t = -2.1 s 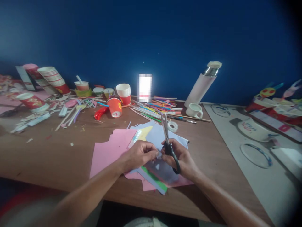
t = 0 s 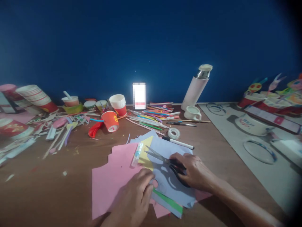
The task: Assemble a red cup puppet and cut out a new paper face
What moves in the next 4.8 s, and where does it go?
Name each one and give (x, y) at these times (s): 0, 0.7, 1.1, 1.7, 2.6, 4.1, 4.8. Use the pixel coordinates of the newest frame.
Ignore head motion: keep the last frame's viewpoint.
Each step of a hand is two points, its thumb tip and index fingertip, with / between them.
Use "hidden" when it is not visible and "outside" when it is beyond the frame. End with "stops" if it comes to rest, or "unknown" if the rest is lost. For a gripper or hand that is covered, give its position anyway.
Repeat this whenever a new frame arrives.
black-handled scissors: (168, 162) (168, 161) (170, 161) (171, 159) (187, 146) (178, 154) (175, 159)
light blue paper sheet: (170, 172) (170, 172) (170, 172) (177, 177) (171, 153) (151, 134) (147, 131)
left hand: (152, 184)/(158, 179) (146, 177)/(145, 164) (150, 180)/(148, 171) (162, 182)/(157, 190) (169, 165)/(167, 167) (151, 143)/(152, 152) (146, 142)/(149, 148)
right hand: (178, 170)/(170, 161) (177, 169)/(170, 161) (179, 172)/(170, 162) (177, 167)/(171, 158) (181, 153)/(182, 143) (176, 158)/(175, 153) (184, 174)/(171, 166)

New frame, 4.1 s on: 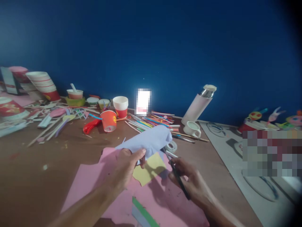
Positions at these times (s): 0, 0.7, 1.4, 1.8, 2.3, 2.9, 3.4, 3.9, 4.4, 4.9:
black-handled scissors: (174, 169) (170, 173) (169, 178) (167, 179) (166, 181) (166, 181) (167, 182) stops
light blue paper sheet: (149, 141) (147, 137) (149, 147) (148, 147) (146, 146) (148, 147) (148, 146) (149, 148) (151, 147) (152, 146)
left hand: (147, 151)/(146, 160) (142, 148)/(144, 155) (153, 159)/(155, 170) (156, 161)/(154, 177) (154, 163)/(154, 181) (156, 164)/(154, 182) (156, 164)/(155, 181) (157, 164)/(156, 178) (158, 164)/(157, 177) (158, 165)/(156, 175)
right hand: (171, 173)/(170, 167) (178, 193)/(165, 181) (172, 196)/(162, 181) (170, 198)/(161, 185) (170, 203)/(160, 184) (170, 199)/(161, 188) (170, 201)/(161, 190) (170, 202)/(162, 189) (173, 200)/(164, 190) (173, 200)/(164, 190)

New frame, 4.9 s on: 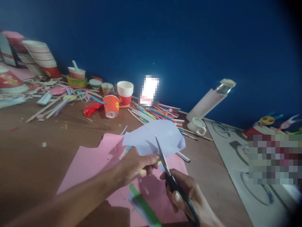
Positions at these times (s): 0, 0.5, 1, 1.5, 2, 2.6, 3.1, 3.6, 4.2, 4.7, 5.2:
light blue paper sheet: (155, 137) (156, 140) (157, 144) (157, 146) (158, 145) (164, 144) (164, 145) (167, 149) (168, 152) stops
left hand: (160, 156)/(157, 167) (158, 158)/(154, 169) (159, 159)/(156, 164) (157, 160)/(156, 163) (159, 158)/(156, 163) (161, 151)/(153, 156) (158, 152)/(153, 155) (158, 154)/(155, 156) (156, 153)/(154, 157) stops
right hand: (173, 193)/(163, 182) (175, 193)/(163, 181) (173, 195)/(167, 187) (173, 196)/(164, 182) (173, 194)/(163, 181) (170, 191)/(161, 177) (172, 195)/(161, 179) (173, 198)/(162, 177) (175, 198)/(163, 182) stops

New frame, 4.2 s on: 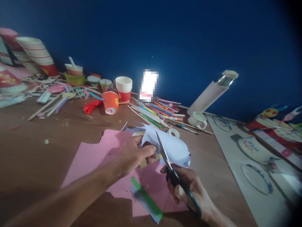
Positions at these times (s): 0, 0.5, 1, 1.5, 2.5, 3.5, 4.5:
small blue paper circle: (157, 149) (157, 149) (156, 149) (156, 149) (155, 150) (154, 151) (151, 141)
left hand: (156, 147)/(154, 151) (156, 148)/(153, 151) (154, 148)/(152, 151) (156, 148)/(153, 150) (155, 150)/(153, 150) (153, 152)/(153, 153) (153, 139)/(150, 141)

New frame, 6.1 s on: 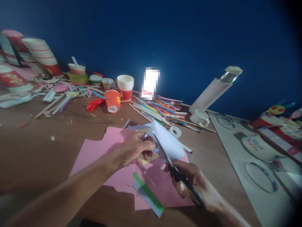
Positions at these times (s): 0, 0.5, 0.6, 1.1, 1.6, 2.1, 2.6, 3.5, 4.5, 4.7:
small blue paper circle: (155, 148) (155, 148) (155, 148) (159, 145) (157, 142) (152, 144) (156, 148) (155, 149) (159, 143) (158, 141)
right hand: (176, 189)/(166, 174) (176, 187)/(165, 173) (175, 188)/(164, 174) (176, 182)/(165, 170) (174, 180)/(165, 170) (169, 187)/(163, 172) (177, 185)/(162, 172) (177, 190)/(162, 174) (179, 180)/(163, 170) (178, 181)/(162, 169)

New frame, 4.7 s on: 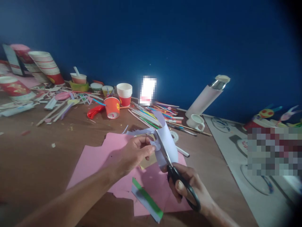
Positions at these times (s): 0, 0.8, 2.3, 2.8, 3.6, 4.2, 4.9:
light blue paper sheet: (167, 142) (164, 146) (164, 145) (162, 147) (162, 147) (163, 147) (165, 145)
small blue paper circle: (156, 146) (153, 147) (155, 148) (153, 150) (152, 151) (153, 151) (155, 147)
right hand: (175, 183)/(160, 173) (174, 187)/(161, 175) (174, 189)/(162, 175) (170, 190)/(161, 175) (172, 190)/(160, 177) (173, 189)/(161, 177) (173, 186)/(160, 174)

